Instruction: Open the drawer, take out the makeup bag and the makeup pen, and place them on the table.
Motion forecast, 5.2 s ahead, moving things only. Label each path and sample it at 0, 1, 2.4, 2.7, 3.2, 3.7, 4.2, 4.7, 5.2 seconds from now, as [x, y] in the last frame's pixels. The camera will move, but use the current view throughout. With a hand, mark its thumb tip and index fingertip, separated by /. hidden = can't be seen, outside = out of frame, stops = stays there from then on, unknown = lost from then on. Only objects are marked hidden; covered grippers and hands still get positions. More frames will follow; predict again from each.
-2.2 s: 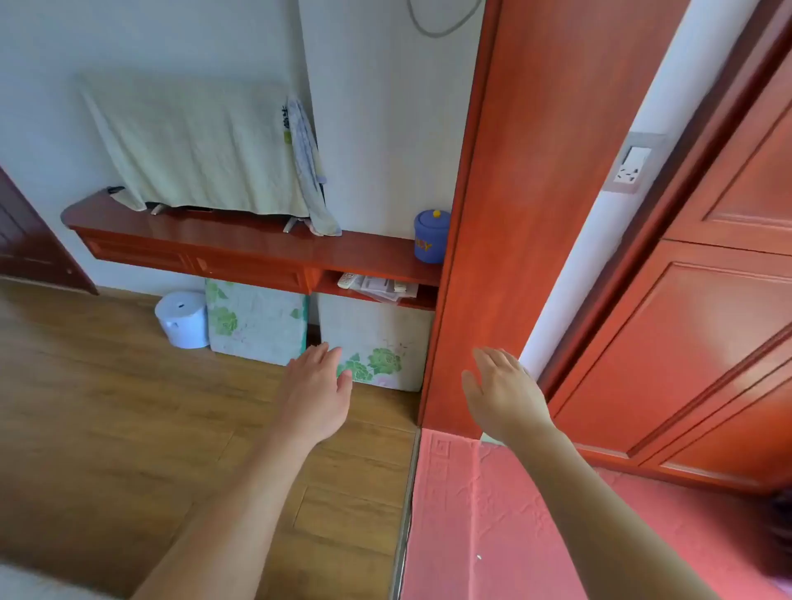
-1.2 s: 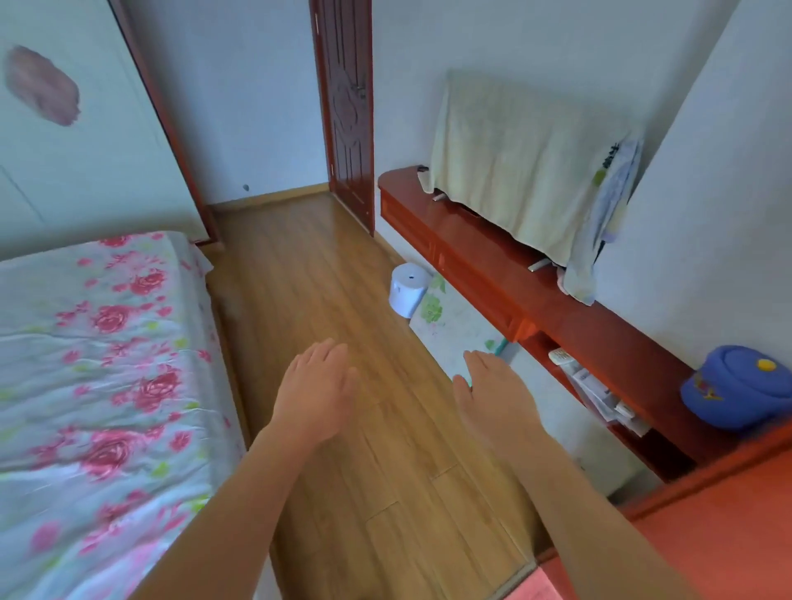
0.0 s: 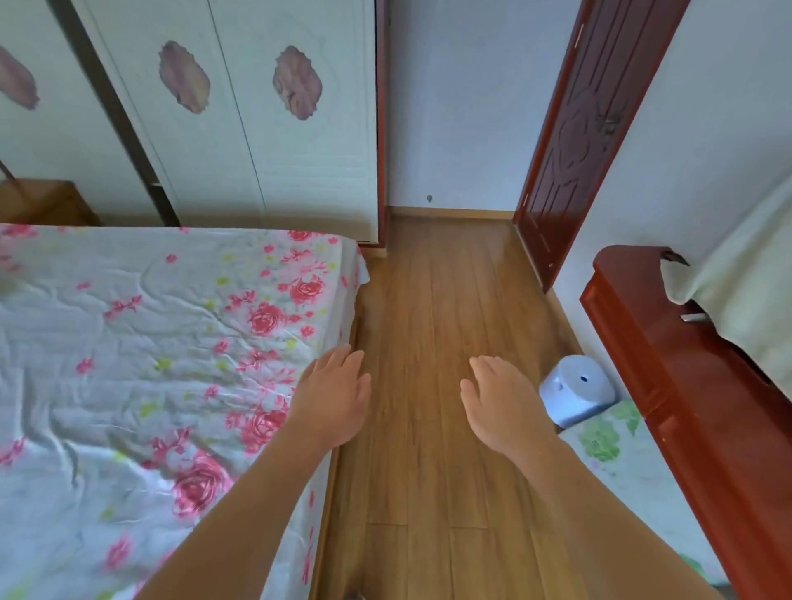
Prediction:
red wooden drawer with pale interior: [619, 350] [619, 350] [619, 350] [619, 350] [619, 350] [619, 350] [609, 345] [611, 345] [580, 343]
left hand: [365, 371]/[361, 352] [402, 222]/[401, 216] [602, 221]/[612, 224] [621, 235]/[633, 238] [602, 287]/[606, 286] [608, 318]/[586, 321] [597, 326]/[594, 321] [597, 321]/[590, 317] [561, 322]/[558, 317]
right hand: [464, 376]/[471, 355] [466, 229]/[473, 226] [643, 262]/[649, 276] [653, 280]/[653, 292] [628, 324]/[637, 345] [624, 354]/[620, 383] [624, 366]/[624, 391] [620, 366]/[619, 391] [583, 363]/[582, 378]

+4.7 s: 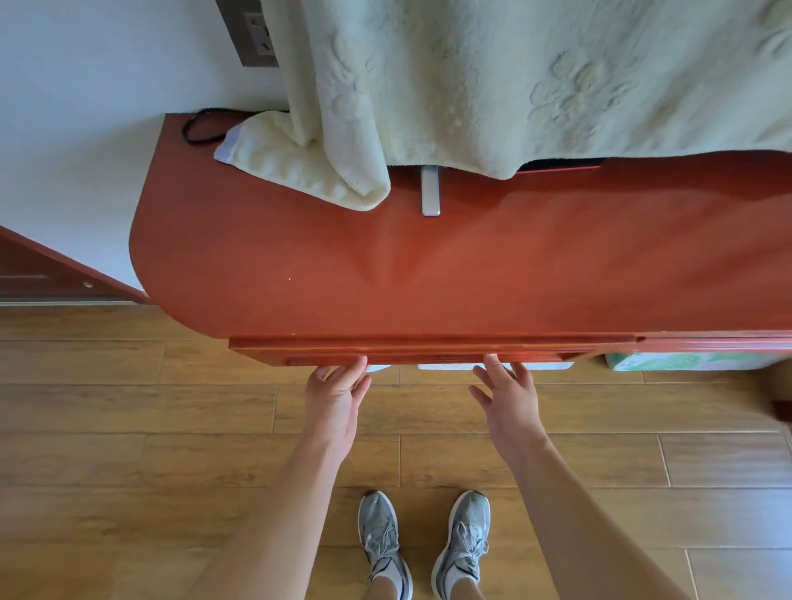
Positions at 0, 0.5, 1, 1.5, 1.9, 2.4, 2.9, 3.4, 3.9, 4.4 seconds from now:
red wooden drawer with pale interior: [431, 351] [436, 424] [438, 498] [437, 505] [437, 509] [427, 539] stops
cream makeup pouch with snap flap: hidden [338, 357] [338, 357] [338, 357] [338, 357] [338, 357] [338, 357] [338, 357] [338, 357] [359, 408]
left hand: [367, 359]/[351, 367] [365, 446]/[354, 457] [363, 533]/[343, 543] [355, 542]/[338, 537] [359, 550]/[346, 529] outside/[306, 578] outside/[302, 530] [331, 431]/[309, 372] [349, 407]/[327, 379] [341, 418]/[324, 380]
right hand: [484, 356]/[507, 359] [492, 441]/[504, 436] [501, 518]/[523, 499] [498, 526]/[526, 510] [496, 532]/[529, 515] outside/[552, 568] outside/[543, 530] [444, 380]/[475, 313] [446, 327]/[466, 276] [456, 324]/[468, 279]

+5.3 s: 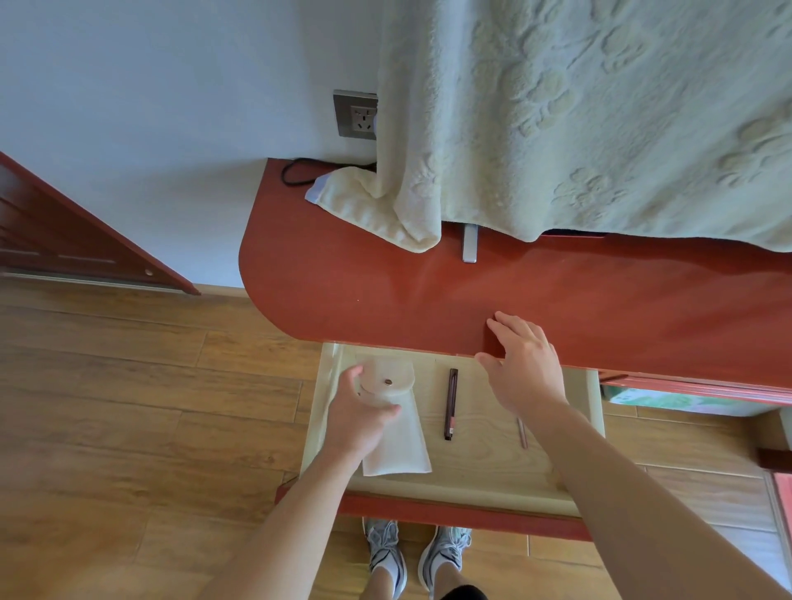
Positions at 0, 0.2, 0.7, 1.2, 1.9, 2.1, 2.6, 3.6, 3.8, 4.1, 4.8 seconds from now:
cream makeup pouch with snap flap: [394, 418] [393, 424] [402, 389] [427, 303] [427, 291] [431, 291] [434, 288] [427, 286] stops
thin silver makeup pencil: [521, 430] [521, 430] [521, 430] [521, 430] [521, 430] [521, 430] [521, 430] [521, 430] [521, 430] [521, 430] [517, 396]
left hand: [400, 405]/[366, 366] [400, 410]/[367, 372] [411, 379]/[380, 324] [434, 296]/[410, 246] [437, 292]/[408, 248] [441, 312]/[426, 258] [442, 307]/[430, 253] [436, 348]/[419, 307] [461, 385]/[458, 366] [466, 391]/[456, 367] [454, 402]/[454, 388]
right hand: [481, 349]/[494, 315] [482, 350]/[494, 315] [481, 348]/[493, 315] [481, 346]/[492, 310] [482, 343]/[491, 308] [482, 344]/[491, 309] [481, 344]/[490, 309] [498, 357]/[506, 327] [520, 393]/[526, 373] [522, 402]/[531, 387] [521, 411]/[515, 387]

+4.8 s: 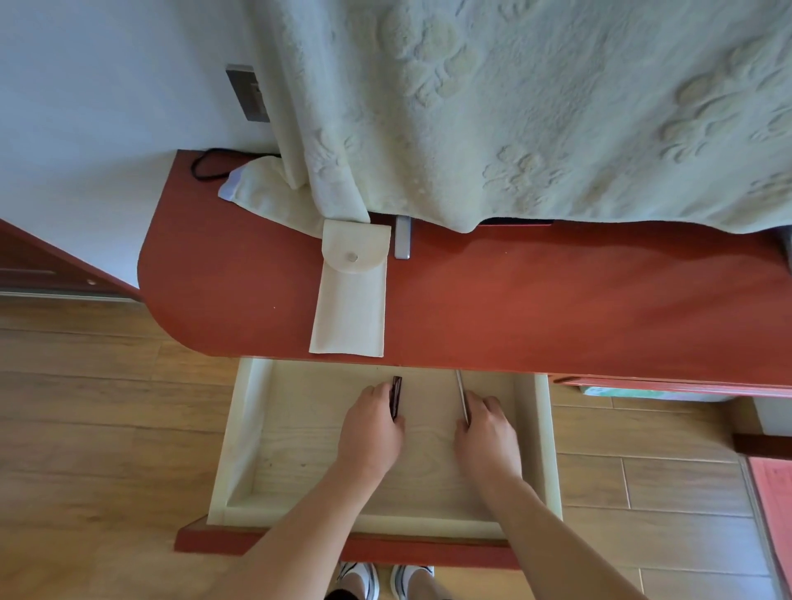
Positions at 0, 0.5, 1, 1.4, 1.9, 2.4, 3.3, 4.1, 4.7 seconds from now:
dark makeup pen: [395, 403] [392, 405] [379, 425] [355, 402] [393, 337] [435, 281] [448, 290] stops
thin silver makeup pencil: [464, 403] [471, 417] [484, 484] [535, 567] [593, 396] [545, 240] [506, 265] [497, 279] [493, 296]
left hand: [396, 414]/[397, 397] [385, 418]/[393, 399] [372, 444]/[379, 405] [349, 425]/[363, 386] [392, 361]/[390, 317] [447, 289]/[431, 258] [460, 293]/[442, 264] [456, 288]/[435, 262] [459, 289]/[435, 251]
right hand: [468, 421]/[464, 393] [478, 428]/[464, 399] [498, 462]/[475, 425] [518, 454]/[500, 402] [539, 381]/[529, 339] [519, 288]/[509, 275] [498, 300]/[494, 292] [494, 302]/[495, 284] [493, 301]/[508, 266]

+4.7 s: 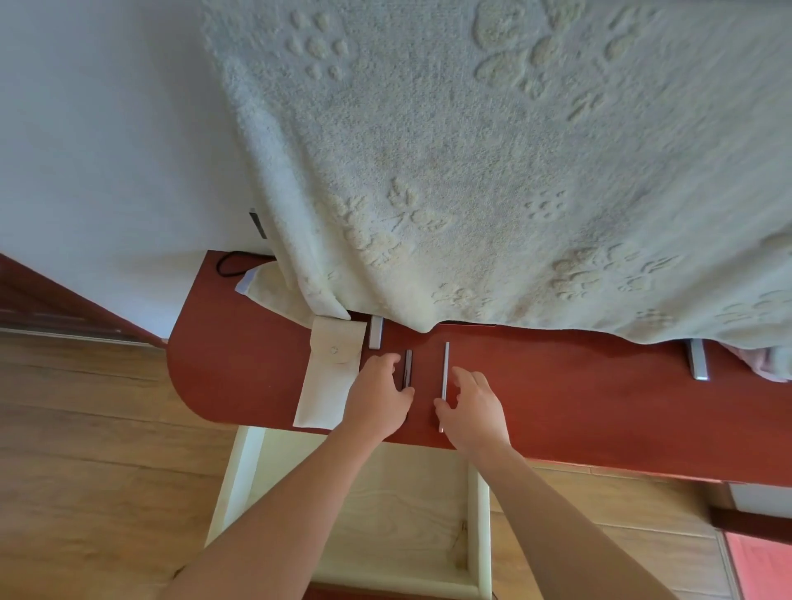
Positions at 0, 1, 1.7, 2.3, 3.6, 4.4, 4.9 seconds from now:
red wooden drawer with pale interior: [340, 594] [340, 594] [341, 599] [347, 560] [358, 479] [361, 450] [361, 442]
left hand: [411, 383]/[396, 349] outside/[314, 523] outside/[299, 574] [298, 567]/[305, 542] [309, 477]/[286, 401] [306, 452]/[285, 411] [307, 438]/[285, 412]
right hand: [438, 394]/[454, 364] outside/[399, 541] outside/[400, 590] [409, 580]/[403, 555] [409, 487]/[451, 420] [429, 467]/[452, 430] [439, 454]/[453, 425]

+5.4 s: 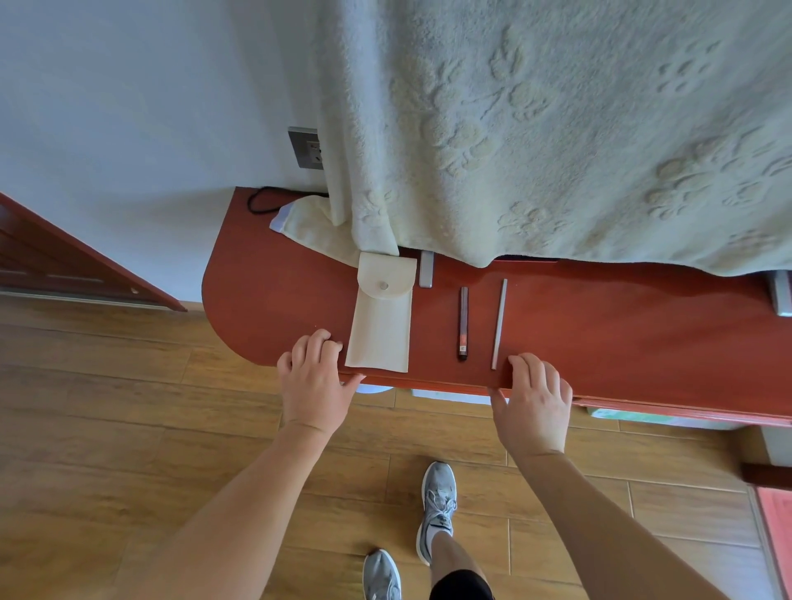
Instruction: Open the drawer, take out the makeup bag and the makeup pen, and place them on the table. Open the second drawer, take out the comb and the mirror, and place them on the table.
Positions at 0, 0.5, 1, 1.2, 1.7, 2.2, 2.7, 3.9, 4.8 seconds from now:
left hand: [359, 380]/[334, 354] [360, 386]/[335, 346] [368, 386]/[322, 318] [361, 387]/[317, 313] [379, 464]/[360, 383] outside/[570, 492] outside outside [686, 439]/[607, 412]
right hand: [497, 396]/[515, 366] [488, 398]/[513, 364] [472, 402]/[517, 343] [473, 405]/[513, 346] [559, 497]/[580, 408] outside outside outside [743, 454]/[747, 433]

